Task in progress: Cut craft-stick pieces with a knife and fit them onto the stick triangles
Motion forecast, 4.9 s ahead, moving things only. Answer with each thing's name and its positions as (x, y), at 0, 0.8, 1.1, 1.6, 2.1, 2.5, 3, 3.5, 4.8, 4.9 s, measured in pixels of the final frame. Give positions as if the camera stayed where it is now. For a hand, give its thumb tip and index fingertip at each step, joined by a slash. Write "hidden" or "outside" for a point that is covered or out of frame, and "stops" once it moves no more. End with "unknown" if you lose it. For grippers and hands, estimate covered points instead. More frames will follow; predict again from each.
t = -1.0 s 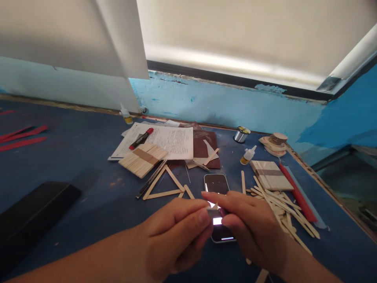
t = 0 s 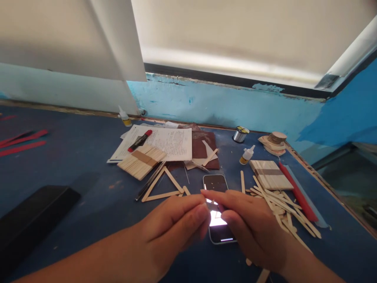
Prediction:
wooden craft stick: (206, 208) (210, 210) (211, 210) (211, 216) (216, 242) (207, 209) (215, 256) (209, 200) (206, 192) (206, 194)
thin metal knife blade: (216, 208) (223, 207) (214, 217) (213, 220) (241, 162) (214, 214) (215, 181) (232, 187) (217, 191) (215, 194)
left hand: (211, 206)/(197, 244) (213, 207)/(206, 244) (217, 214)/(212, 244) (212, 219)/(196, 253) (217, 243)/outside (211, 209)/(195, 247) (218, 239)/(187, 278) (213, 206)/(210, 219) (210, 192)/(213, 209) (209, 194)/(213, 213)
right hand: (222, 219)/(204, 196) (230, 215)/(210, 194) (225, 227)/(204, 196) (223, 231)/(206, 199) (241, 174)/(230, 163) (222, 222)/(205, 195) (226, 191)/(214, 176) (222, 194)/(214, 193) (222, 201)/(206, 189) (220, 206)/(203, 191)

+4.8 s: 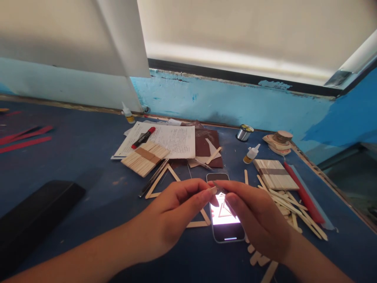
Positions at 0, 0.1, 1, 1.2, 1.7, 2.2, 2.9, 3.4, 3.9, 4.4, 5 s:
wooden craft stick: (212, 190) (211, 193) (207, 194) (213, 203) (214, 209) (220, 221) (216, 208) (215, 204) (214, 201) (213, 202) (211, 203)
thin metal knife blade: (223, 190) (221, 193) (225, 181) (226, 197) (221, 213) (230, 182) (222, 209) (227, 177) (222, 205) stops
left hand: (216, 190)/(218, 208) (216, 193)/(218, 212) (208, 193)/(196, 227) (212, 202)/(211, 233) (216, 211)/(216, 239) (221, 222)/(207, 260) (215, 204)/(213, 233) unknown
right hand: (227, 200)/(211, 188) (226, 205)/(209, 190) (233, 191)/(219, 174) (230, 209)/(215, 186) (230, 228)/(211, 192) (231, 183)/(220, 166) (226, 223)/(210, 190) (229, 182)/(218, 168) (227, 218)/(209, 190) (227, 198)/(213, 177) (225, 220)/(210, 190)

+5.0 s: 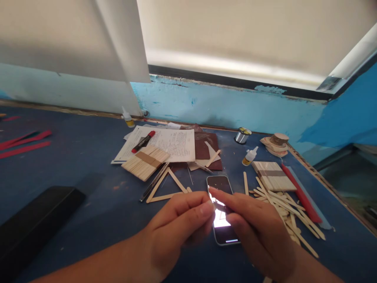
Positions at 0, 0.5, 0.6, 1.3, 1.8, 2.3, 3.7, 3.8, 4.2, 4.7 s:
wooden craft stick: (213, 205) (229, 262) (234, 280) (212, 207) (212, 208) (213, 217) (214, 200) (214, 196) (222, 206) (217, 207)
thin metal knife blade: (221, 208) (220, 210) (219, 210) (217, 213) (216, 215) (227, 202) (231, 199) (232, 199) (239, 196) (239, 207)
left hand: (214, 205)/(204, 236) (220, 226)/(200, 257) (233, 255)/outside (213, 208)/(208, 231) (214, 213)/(205, 237) (215, 213)/(197, 246) (213, 203)/(211, 231) (214, 199)/(222, 219) (227, 210)/(233, 203) (213, 203)/(219, 205)
right hand: (227, 221)/(212, 192) (225, 201)/(213, 179) (229, 186)/(219, 170) (222, 228)/(211, 191) (222, 223)/(208, 192) (230, 217)/(216, 188) (223, 219)/(214, 193) (219, 218)/(219, 197) (215, 214)/(232, 212) (220, 217)/(227, 215)

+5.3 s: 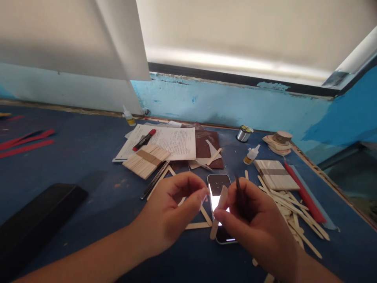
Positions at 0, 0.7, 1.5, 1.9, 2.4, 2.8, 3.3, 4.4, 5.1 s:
wooden craft stick: (219, 212) (218, 203) (205, 185) (193, 231) (195, 193) (185, 194) (182, 200) (182, 201) (181, 213)
thin metal knife blade: (240, 195) (238, 209) (229, 189) (234, 206) (235, 204) (231, 197) (228, 198) (225, 198) (227, 201)
left hand: (209, 191)/(207, 196) (220, 202)/(219, 199) (211, 184)/(210, 182) (217, 203)/(211, 203) (213, 205)/(216, 206) (183, 206)/(177, 209) (171, 216)/(172, 220) (171, 214)/(171, 222) (167, 216)/(171, 226)
right hand: (215, 215)/(228, 211) (217, 210)/(222, 213) (231, 195)/(224, 191) (215, 206)/(216, 201) (216, 205)/(216, 203) (219, 199)/(217, 200) (218, 202)/(217, 203) stops

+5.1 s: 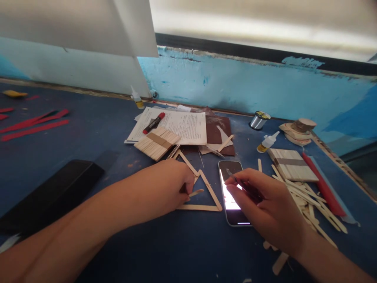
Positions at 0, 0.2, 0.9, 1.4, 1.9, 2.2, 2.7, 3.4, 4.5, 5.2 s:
wooden craft stick: (193, 194) (192, 195) (194, 194) (195, 195) (197, 190) (197, 176) (211, 162) (213, 162) (213, 163) (214, 177)
thin metal knife blade: (243, 186) (243, 185) (242, 181) (248, 179) (246, 177) (249, 176) (244, 171) (242, 171) (252, 165) (251, 176)
left hand: (180, 195)/(183, 205) (180, 197)/(182, 206) (182, 198)/(184, 205) (185, 198)/(184, 204) (184, 196)/(186, 202) (192, 186)/(191, 192) (210, 177)/(207, 178) (211, 174)/(208, 173) (211, 179)/(207, 177) (211, 179)/(209, 182)
right hand: (231, 189)/(230, 189) (231, 188)/(230, 189) (233, 186)/(230, 186) (235, 179)/(234, 181) (235, 178)/(233, 181) (238, 175)/(234, 178) (236, 181)/(240, 158) (240, 194)/(237, 158) (249, 170)/(250, 145) (246, 199)/(243, 157)

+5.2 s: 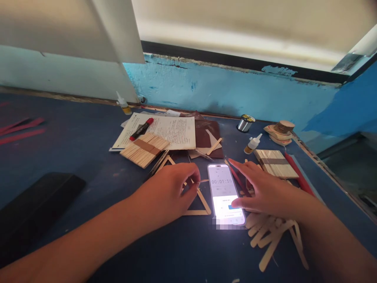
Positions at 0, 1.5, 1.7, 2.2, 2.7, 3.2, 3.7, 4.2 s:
wooden craft stick: (201, 182) (207, 179) (207, 178) (204, 173) (198, 178) (209, 175) (213, 183) (208, 184)
thin metal knife blade: (237, 178) (234, 172) (234, 175) (231, 169) (233, 171) (237, 165) (229, 192) (242, 178)
left hand: (198, 184)/(196, 187) (202, 186)/(200, 189) (202, 187)/(201, 189) (200, 185)/(199, 187) (203, 183)/(204, 184) (213, 187)/(217, 193) (217, 194)/(207, 199) (216, 186)/(217, 201)
right hand: (233, 201)/(230, 160) (231, 177)/(227, 160) (231, 187)/(227, 160) (234, 172)/(228, 158) (236, 180)/(230, 161) (234, 166)/(225, 168) (219, 183)/(214, 180) (238, 169)/(225, 170)

